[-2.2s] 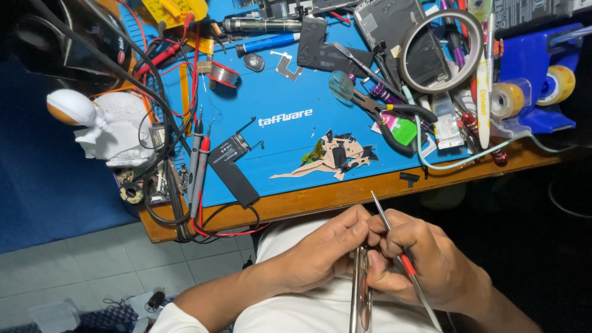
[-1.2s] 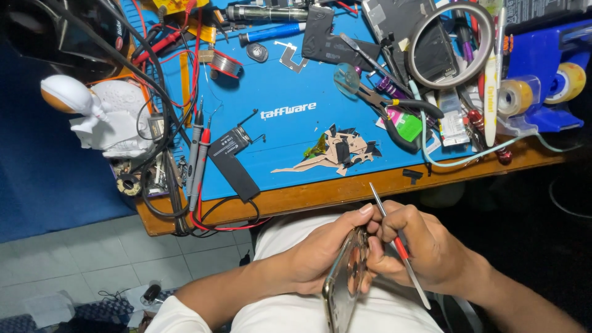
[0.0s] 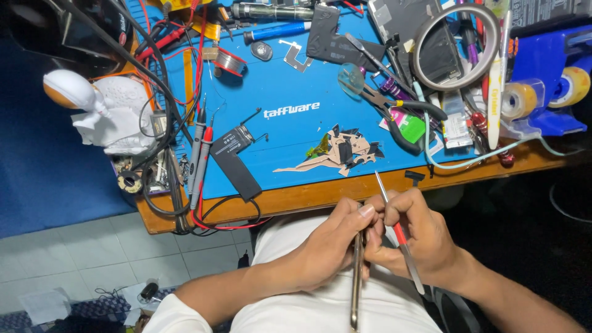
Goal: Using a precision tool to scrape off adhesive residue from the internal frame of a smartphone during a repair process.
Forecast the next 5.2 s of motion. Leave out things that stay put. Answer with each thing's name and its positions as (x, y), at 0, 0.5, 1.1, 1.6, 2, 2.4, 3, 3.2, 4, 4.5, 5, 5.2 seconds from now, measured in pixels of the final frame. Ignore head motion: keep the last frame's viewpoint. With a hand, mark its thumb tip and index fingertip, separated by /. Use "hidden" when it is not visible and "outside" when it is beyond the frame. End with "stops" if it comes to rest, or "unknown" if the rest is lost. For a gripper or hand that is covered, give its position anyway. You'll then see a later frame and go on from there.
smartphone with exposed copper coil: (357, 276) (356, 267) (333, 271) (331, 269) (325, 267) (336, 266) (313, 216) (310, 208) (328, 243) (354, 243) (350, 236) (348, 233)
metal tweezers with red grip: (400, 233) (399, 236) (394, 241) (391, 238) (388, 235) (389, 230) (414, 194) (411, 193) (435, 220) (452, 243) (436, 238) (433, 237)
left hand: (371, 207)/(367, 224) (364, 214)/(364, 220) (359, 198)/(362, 239) (355, 195)/(364, 245) (352, 195)/(357, 246) (354, 198)/(356, 212) (343, 180)/(388, 197) (343, 174)/(386, 184) (308, 165)/(335, 164) (331, 174)/(361, 161) (344, 200)/(345, 168) (344, 199)/(339, 170)
right hand: (365, 235)/(397, 225) (367, 231)/(394, 225) (364, 231)/(390, 235) (363, 229)/(381, 233) (361, 227)/(383, 226) (361, 223)/(387, 222) (375, 197)/(395, 188) (371, 196)/(392, 189) (382, 217)/(416, 203) (386, 243)/(444, 226) (369, 246)/(426, 228) (367, 244)/(422, 228)

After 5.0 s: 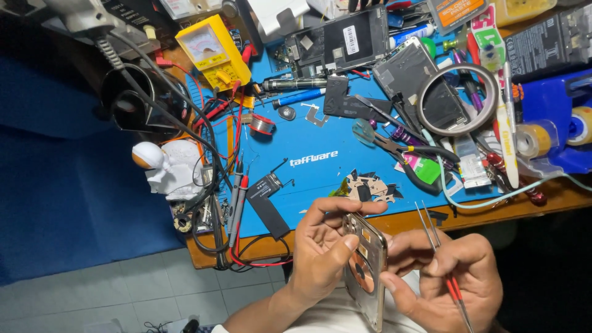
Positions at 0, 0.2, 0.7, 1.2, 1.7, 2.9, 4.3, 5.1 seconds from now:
smartphone with exposed copper coil: (364, 272) (363, 269) (359, 264) (358, 259) (357, 260) (369, 273) (388, 281) (388, 282)
metal tweezers with red grip: (449, 276) (447, 275) (442, 275) (441, 271) (439, 278) (463, 260) (440, 275) (432, 270)
left hand: (355, 238)/(357, 209) (355, 237)/(352, 211) (345, 232)/(344, 215) (342, 228)/(341, 212) (336, 227)/(337, 216) (326, 219)/(350, 207) (347, 224)/(372, 211) (372, 254)/(385, 213)
right hand: (386, 282)/(437, 265) (384, 281)/(435, 266) (382, 286)/(431, 296) (382, 288)/(427, 282) (380, 288)/(427, 275) (401, 263)/(452, 246) (415, 259)/(417, 265) (384, 249)/(413, 261)

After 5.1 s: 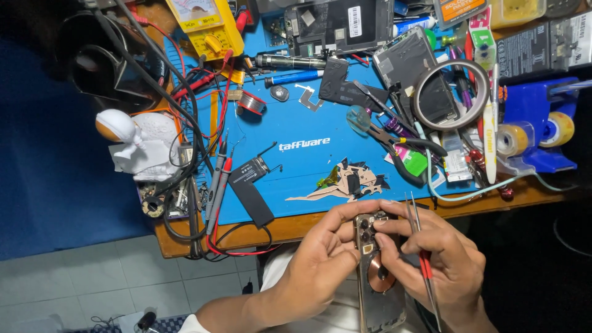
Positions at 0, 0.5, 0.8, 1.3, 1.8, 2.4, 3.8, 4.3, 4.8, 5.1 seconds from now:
smartphone with exposed copper coil: (380, 273) (377, 267) (381, 269) (360, 246) (366, 252) (363, 256) (357, 256) stops
metal tweezers with red grip: (425, 262) (412, 258) (420, 257) (446, 261) (412, 259) (404, 268) (379, 283) (379, 285) (378, 290) (378, 295)
left hand: (365, 246)/(378, 204) (371, 248)/(377, 204) (355, 240)/(379, 197) (323, 180)/(359, 178) (325, 182)/(363, 177) (323, 193)/(354, 189) (317, 208)/(346, 201) (317, 210)/(347, 203) stops
right hand: (377, 240)/(407, 253) (371, 234)/(399, 248) (377, 233)/(406, 244) (408, 235)/(412, 218) (369, 238)/(382, 235) (361, 243)/(373, 241) (357, 271)/(357, 258) (362, 268)/(358, 257) (355, 274)/(354, 265) (360, 286)/(359, 268)

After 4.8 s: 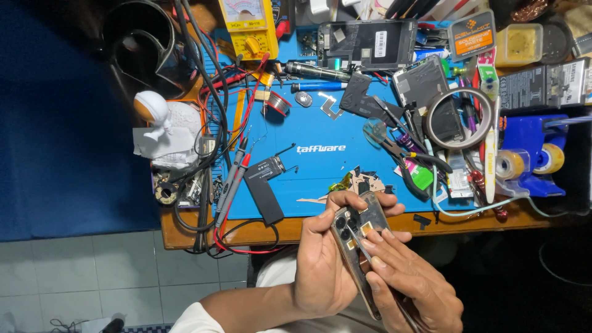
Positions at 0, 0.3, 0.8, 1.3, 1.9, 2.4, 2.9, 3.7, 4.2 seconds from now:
smartphone with exposed copper coil: (370, 256) (371, 257) (372, 255) (372, 255) (376, 256) (372, 242) (375, 239) (377, 224) (376, 226)
metal tweezers with red grip: (390, 286) (391, 290) (392, 289) (397, 284) (407, 262) (405, 245) (404, 239) (400, 239) (400, 240)
left hand: (334, 212)/(363, 208) (335, 210)/(362, 208) (336, 213)/(362, 211) (350, 232)/(363, 212) (382, 246)/(367, 216) (379, 227)/(370, 206) (336, 192)/(371, 199) (334, 189)/(369, 191) (333, 189)/(368, 193)
right hand: (368, 270)/(368, 261) (373, 280)/(373, 264) (373, 275)/(375, 261) (385, 270)/(379, 257) (416, 261)/(399, 238) (390, 251)/(390, 236) (389, 247)/(390, 229) (387, 240)/(390, 223) (385, 239)/(388, 220)

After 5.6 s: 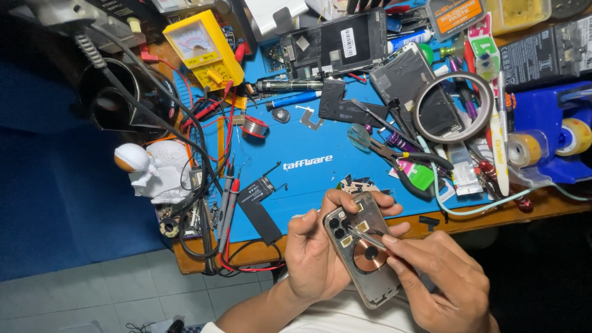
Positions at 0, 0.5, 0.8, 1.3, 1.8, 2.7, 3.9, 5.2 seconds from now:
smartphone with exposed copper coil: (367, 252) (367, 263) (367, 266) (367, 269) (367, 267) (368, 270) (368, 276) (370, 279)
metal tweezers with red grip: (403, 256) (406, 259) (403, 261) (402, 265) (403, 265) (402, 266) (400, 272) (399, 273)
left hand: (317, 211)/(356, 213) (331, 195)/(367, 214) (338, 199)/(370, 219) (339, 207)/(369, 227) (340, 206)/(369, 227) (344, 209)/(373, 229) (345, 215)/(372, 237) (348, 216)/(375, 237)
right hand: (389, 258)/(391, 240) (391, 259)/(390, 250) (392, 261)/(386, 250) (393, 264)/(383, 254) (389, 268)/(381, 255) (386, 269)/(383, 250) (384, 278)/(384, 256) (389, 272)/(386, 258)

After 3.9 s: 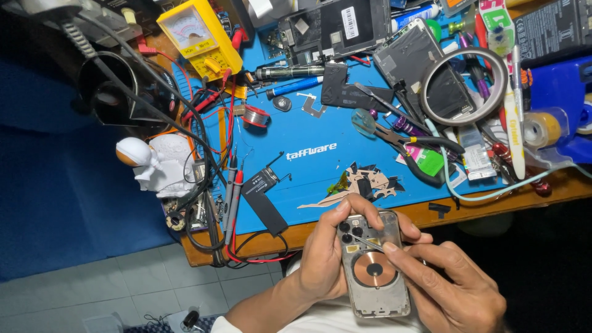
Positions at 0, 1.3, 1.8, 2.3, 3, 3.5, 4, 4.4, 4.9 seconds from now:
smartphone with exposed copper coil: (374, 266) (376, 269) (376, 270) (367, 246) (387, 234) (336, 180) (332, 184) (337, 186) (341, 188)
metal tweezers with red grip: (407, 262) (407, 262) (409, 263) (437, 256) (503, 222) (410, 253) (412, 260) stops
left hand: (349, 205)/(377, 226) (353, 205)/(380, 227) (354, 205)/(380, 224) (329, 198)/(354, 195) (309, 181)/(399, 172) (295, 173)/(351, 154) (293, 179)/(351, 156) (299, 181)/(358, 158) (308, 184)/(361, 164)
right hand: (391, 268)/(390, 245) (397, 261)/(393, 247) (401, 264)/(391, 247) (423, 261)/(426, 227) (444, 249)/(484, 235) (411, 252)/(405, 236) (391, 260)/(399, 243) stops

